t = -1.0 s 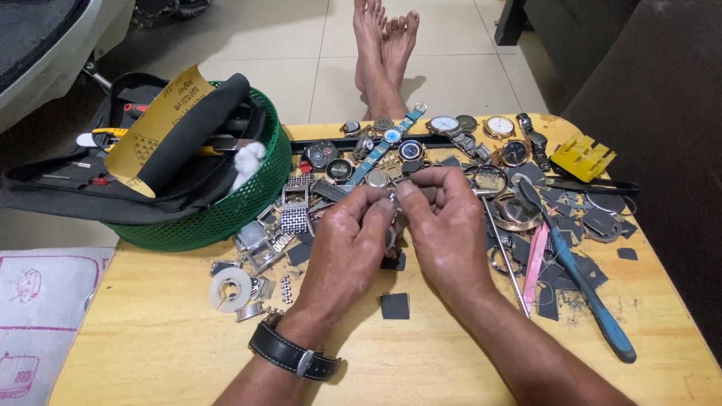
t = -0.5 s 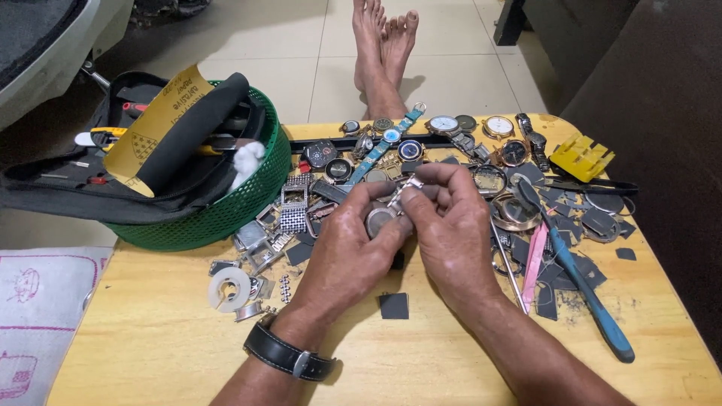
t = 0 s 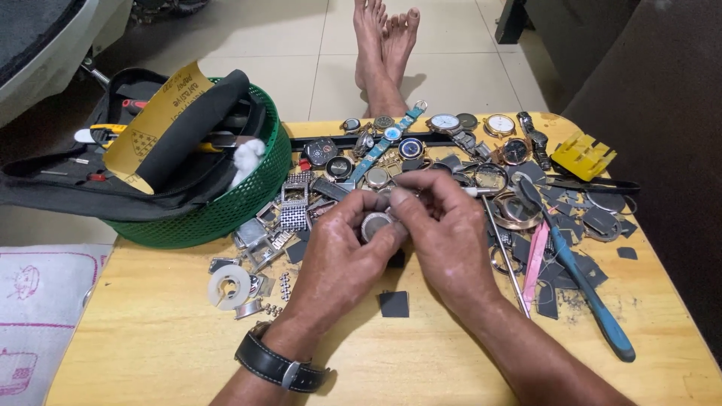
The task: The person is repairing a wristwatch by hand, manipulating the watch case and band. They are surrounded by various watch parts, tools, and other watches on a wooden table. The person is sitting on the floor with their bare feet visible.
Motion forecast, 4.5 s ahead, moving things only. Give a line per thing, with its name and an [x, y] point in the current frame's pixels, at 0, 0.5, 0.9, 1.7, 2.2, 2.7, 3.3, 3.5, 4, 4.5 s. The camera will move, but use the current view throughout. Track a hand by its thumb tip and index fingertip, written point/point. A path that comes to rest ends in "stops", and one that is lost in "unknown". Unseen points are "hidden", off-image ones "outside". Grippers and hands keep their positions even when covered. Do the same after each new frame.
silver metal-band wristwatch: [377, 226] [329, 199] [303, 176] [257, 175] [260, 179] [258, 180] [261, 181] [263, 182] [334, 192] [342, 193]
small dark sandpaper square: [396, 258] [396, 258] [396, 258] hidden hidden hidden hidden hidden [401, 215] [410, 207]
left hand: [399, 230]/[399, 211] [360, 202]/[330, 175] [326, 181]/[295, 145] [282, 188]/[254, 139] [284, 193]/[255, 150] [281, 190]/[254, 152] [287, 190]/[258, 152] [289, 191]/[260, 153] [358, 207]/[343, 160] [365, 211]/[351, 165]
right hand: [401, 191]/[400, 178] [397, 194]/[397, 178] [401, 203]/[402, 204] [347, 231]/[337, 221] [386, 230]/[389, 233] [328, 235]/[335, 237] [390, 205]/[390, 199] [405, 213]/[406, 205] [400, 231]/[413, 191] [409, 219]/[412, 204]

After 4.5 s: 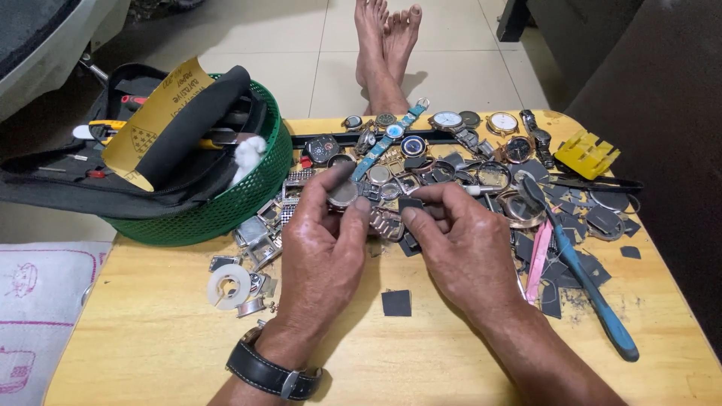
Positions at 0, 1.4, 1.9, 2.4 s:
silver metal-band wristwatch: [342, 193] [355, 215] [355, 215] hidden
curled black sandpaper sheet with yellow backing: [179, 124] [260, 64] [412, 147] [432, 145]
small dark sandpaper square: [411, 206] [396, 213] hidden hidden
left hand: [365, 211]/[351, 164] [237, 121]/[217, 72] [351, 194]/[330, 159] [425, 192]/[425, 179]
right hand: [410, 219]/[412, 204] [427, 196]/[428, 190] [438, 190]/[435, 185] [441, 174]/[452, 153]

